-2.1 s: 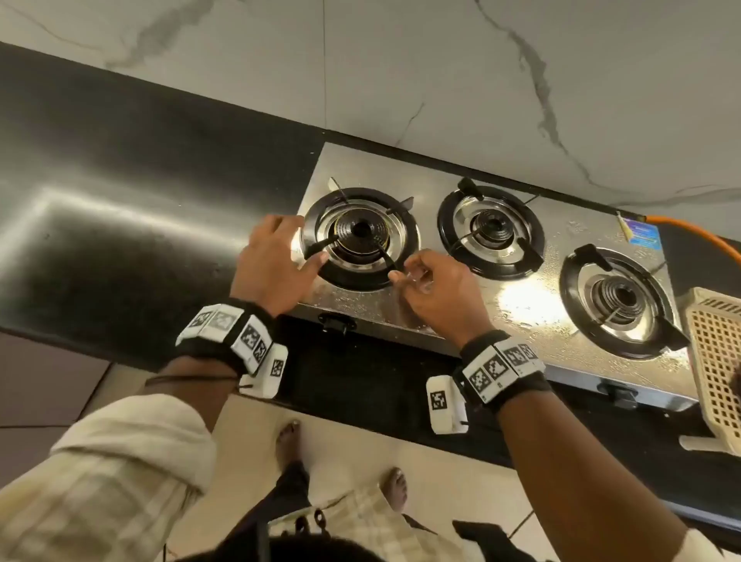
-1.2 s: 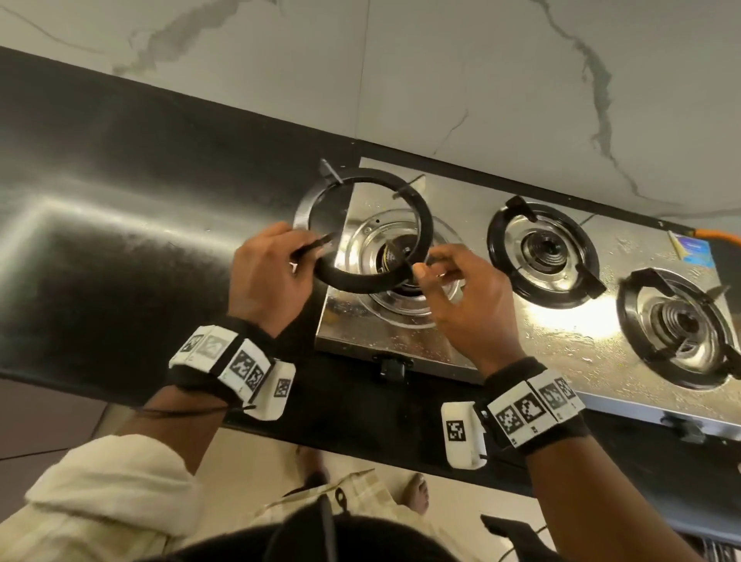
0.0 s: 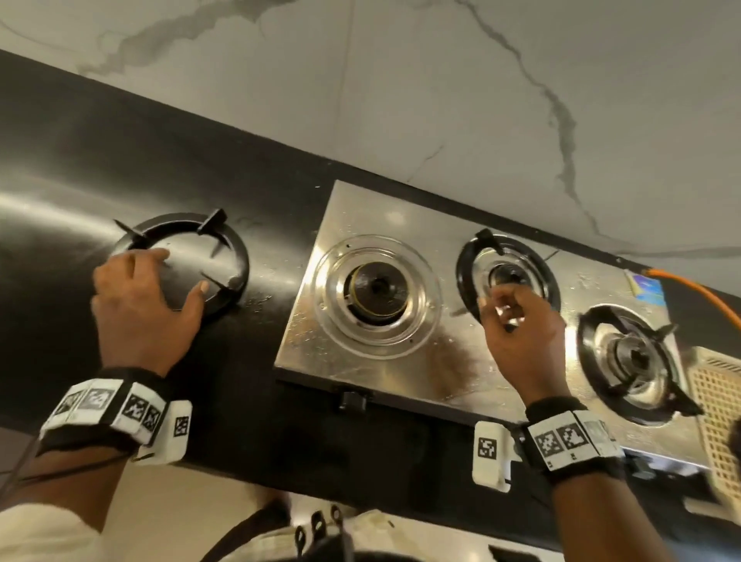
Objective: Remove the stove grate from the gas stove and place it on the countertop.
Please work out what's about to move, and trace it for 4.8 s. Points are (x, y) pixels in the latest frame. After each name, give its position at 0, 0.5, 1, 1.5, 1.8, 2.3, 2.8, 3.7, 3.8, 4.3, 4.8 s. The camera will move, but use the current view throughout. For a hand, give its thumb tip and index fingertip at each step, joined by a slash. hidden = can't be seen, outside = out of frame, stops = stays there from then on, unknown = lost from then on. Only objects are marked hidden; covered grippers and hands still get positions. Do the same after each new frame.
black round stove grate: (508, 278) (516, 282) (535, 278) (489, 287) (429, 267) (220, 236) (214, 242) (241, 235) stops
black round stove grate: (630, 363) (630, 363) (630, 363) (630, 363) (630, 363) (630, 363) (630, 363) (630, 363) (630, 363) (629, 355) (651, 352)
left hand: (204, 290)/(169, 259) (378, 309)/(370, 287) (447, 315)/(439, 297) (487, 308)/(474, 295) (413, 292)/(404, 290) (184, 259)/(174, 261) (182, 252)/(171, 252) (436, 305)/(425, 275) (472, 324)/(456, 294) (552, 371)/(534, 350) (589, 377)/(577, 357)
right hand: (486, 301)/(494, 294) (552, 314)/(561, 306) (589, 296)/(585, 300) (557, 316)/(554, 310) (492, 303)/(491, 296) (402, 315)/(411, 299) (404, 323)/(410, 309) (653, 382)/(674, 368) (671, 388)/(696, 373) (700, 394)/(692, 389) (737, 385)/(729, 379)

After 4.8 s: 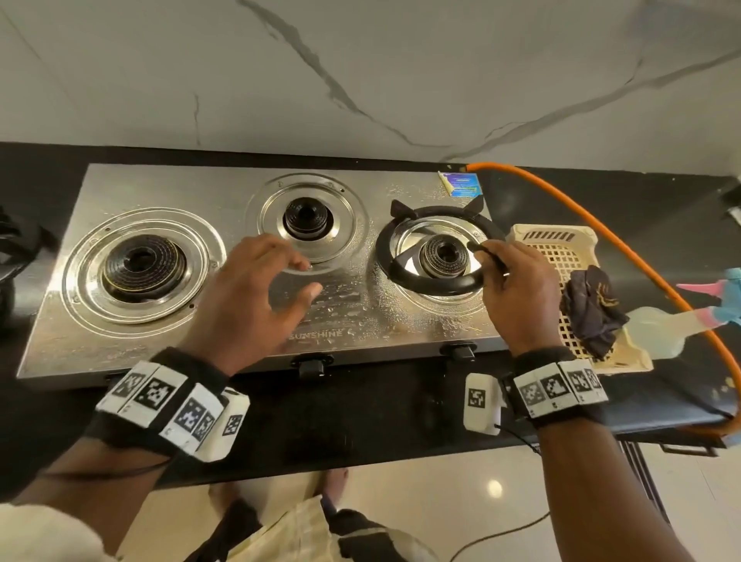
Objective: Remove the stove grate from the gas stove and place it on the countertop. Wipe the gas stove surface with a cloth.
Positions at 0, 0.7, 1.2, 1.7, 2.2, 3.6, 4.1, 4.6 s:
black round stove grate: (440, 249) (323, 256) (86, 259) outside outside hidden hidden hidden
dark cleaning cloth: (593, 309) (593, 309) hidden hidden hidden (589, 294) (571, 291) (486, 284)
left hand: (314, 290)/(303, 274) (279, 285)/(275, 277) outside outside outside (487, 352)/(486, 332) (499, 348)/(497, 331) (508, 333)/(489, 271)
right hand: (486, 253)/(484, 250) (367, 266)/(366, 254) (170, 290)/(183, 260) (89, 290)/(90, 264) (22, 283)/(27, 260) (578, 319)/(589, 310) (587, 305)/(589, 293) (545, 292)/(539, 269)

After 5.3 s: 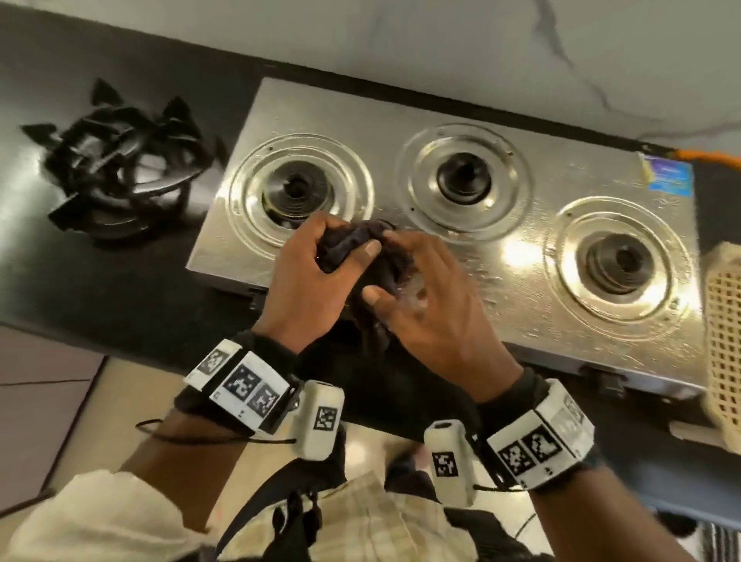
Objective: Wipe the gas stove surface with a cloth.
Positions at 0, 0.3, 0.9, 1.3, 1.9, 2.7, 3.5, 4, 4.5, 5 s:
dark cleaning cloth: (365, 264) (294, 224) (199, 242) (197, 241) (190, 260) (201, 221) (183, 257) (220, 150) (221, 156) (249, 124)
left hand: (374, 246)/(358, 236) (268, 222)/(286, 211) (218, 292)/(199, 242) (218, 292)/(205, 254) (219, 291)/(207, 254) (217, 292)/(205, 248) (210, 286)/(193, 247) (216, 264)/(200, 223) (218, 260)/(202, 220) (225, 251)/(204, 219)
right hand: (371, 292)/(388, 240) (292, 234)/(296, 193) (200, 245)/(208, 236) (196, 241)/(206, 234) (196, 260)/(205, 248) (201, 221)/(218, 220) (188, 257)/(197, 245) (220, 143)/(216, 147) (225, 149)/(217, 153) (248, 124)/(239, 119)

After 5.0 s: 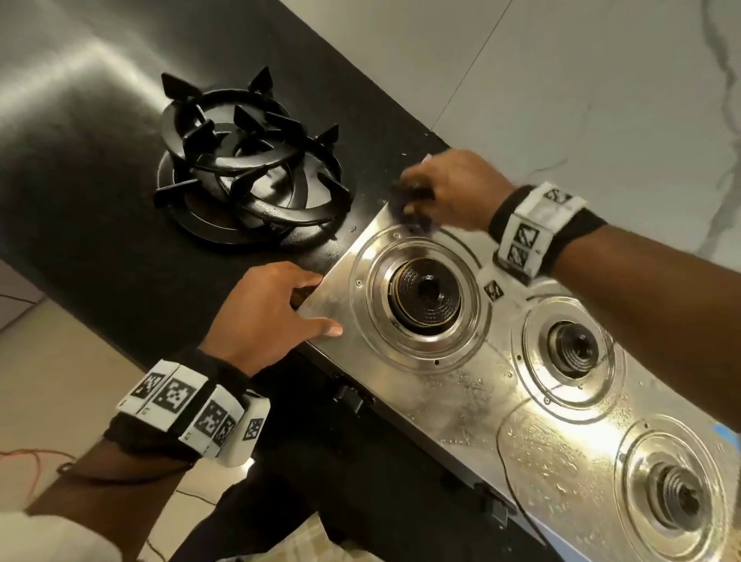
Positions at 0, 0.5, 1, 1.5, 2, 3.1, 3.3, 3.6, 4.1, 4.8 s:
dark cleaning cloth: (409, 202) (445, 163) (409, 219) (427, 226) (438, 243) (480, 228) (473, 244) (482, 242) (502, 255) (504, 281)
right hand: (410, 203)/(399, 191) (448, 164)/(438, 158) (421, 235)/(402, 215) (441, 237)/(422, 225) (451, 258)/(432, 238) (489, 236)/(478, 218) (480, 259)/(467, 239) (489, 248)/(479, 232) (510, 264)/(496, 248) (513, 284)/(504, 271)

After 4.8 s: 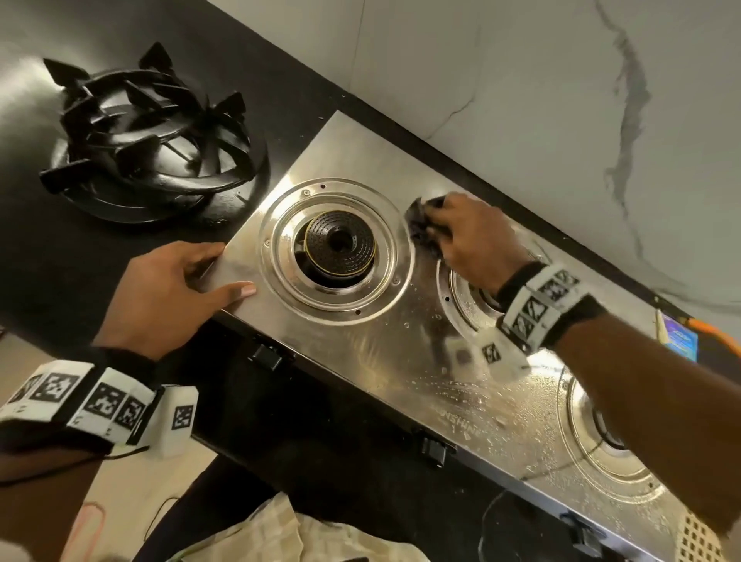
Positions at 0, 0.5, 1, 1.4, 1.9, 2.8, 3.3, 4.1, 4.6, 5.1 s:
dark cleaning cloth: (424, 225) (395, 340) (245, 301) (373, 355) (219, 265) (327, 327) (396, 226) (381, 307) (404, 239) (297, 183)
left hand: (252, 290)/(224, 244) (251, 290)/(225, 244) (204, 276)/(218, 249) (198, 281)/(215, 253) (188, 285)/(207, 264) (254, 317)/(257, 258) (267, 300)/(274, 250) (287, 289)/(287, 267) (305, 284)/(294, 264) (307, 284)/(297, 263)
right hand: (430, 226)/(423, 215) (393, 368)/(391, 330) (258, 320)/(247, 291) (377, 386)/(374, 346) (225, 282)/(220, 259) (322, 343)/(332, 319) (396, 221)/(402, 225) (382, 309)/(382, 301) (407, 234)/(406, 239) (301, 179)/(298, 176)

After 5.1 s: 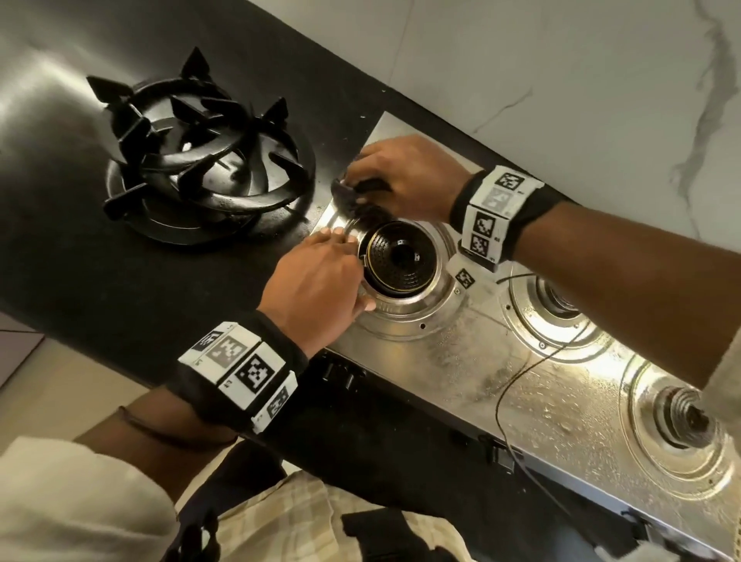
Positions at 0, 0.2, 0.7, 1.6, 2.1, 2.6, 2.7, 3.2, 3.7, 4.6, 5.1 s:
dark cleaning cloth: (353, 197) (400, 195) (450, 317) (359, 334) (358, 246) (387, 215) (379, 216) (380, 299) (363, 274) (349, 262) (401, 321)
left hand: (372, 303)/(359, 281) (372, 300)/(361, 274) (369, 303)/(355, 277) (359, 333)/(367, 301) (343, 238)/(385, 219) (372, 207)/(402, 198) (358, 209)/(389, 200) (380, 307)/(361, 282) (351, 280)/(352, 258) (341, 277)/(347, 231) (410, 329)/(395, 289)
right hand: (358, 194)/(352, 189) (405, 193)/(397, 182) (453, 318)/(450, 314) (410, 318)/(392, 318) (426, 309)/(425, 301) (424, 310)/(430, 285) (422, 311)/(438, 268) (422, 312)/(435, 277) (421, 310)/(433, 278) (420, 313)/(433, 279) (435, 316)/(443, 272)

